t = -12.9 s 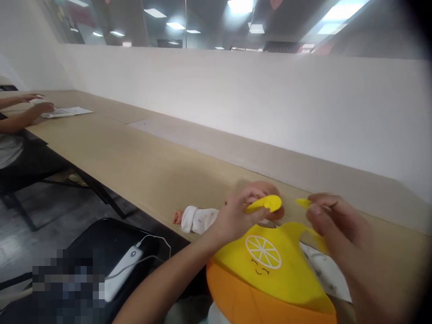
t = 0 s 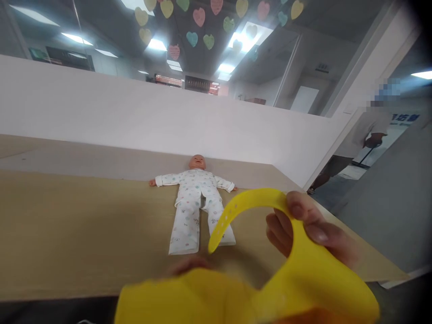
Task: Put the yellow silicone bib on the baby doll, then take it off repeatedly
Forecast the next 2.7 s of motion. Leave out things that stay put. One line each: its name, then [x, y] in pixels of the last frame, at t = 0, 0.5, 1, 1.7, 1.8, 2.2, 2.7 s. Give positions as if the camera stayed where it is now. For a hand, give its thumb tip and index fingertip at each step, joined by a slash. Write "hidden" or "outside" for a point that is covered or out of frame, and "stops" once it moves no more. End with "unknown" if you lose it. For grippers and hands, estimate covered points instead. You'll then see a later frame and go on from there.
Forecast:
yellow silicone bib: [253, 293] [241, 290] [206, 214] [199, 170] [197, 173] [195, 176] [195, 177]
right hand: [309, 232]/[298, 218] [314, 267]/[294, 241] [253, 200]/[243, 168] [210, 154]/[211, 147] [207, 157]/[209, 151] [208, 163]/[207, 160] [209, 163]/[207, 161]

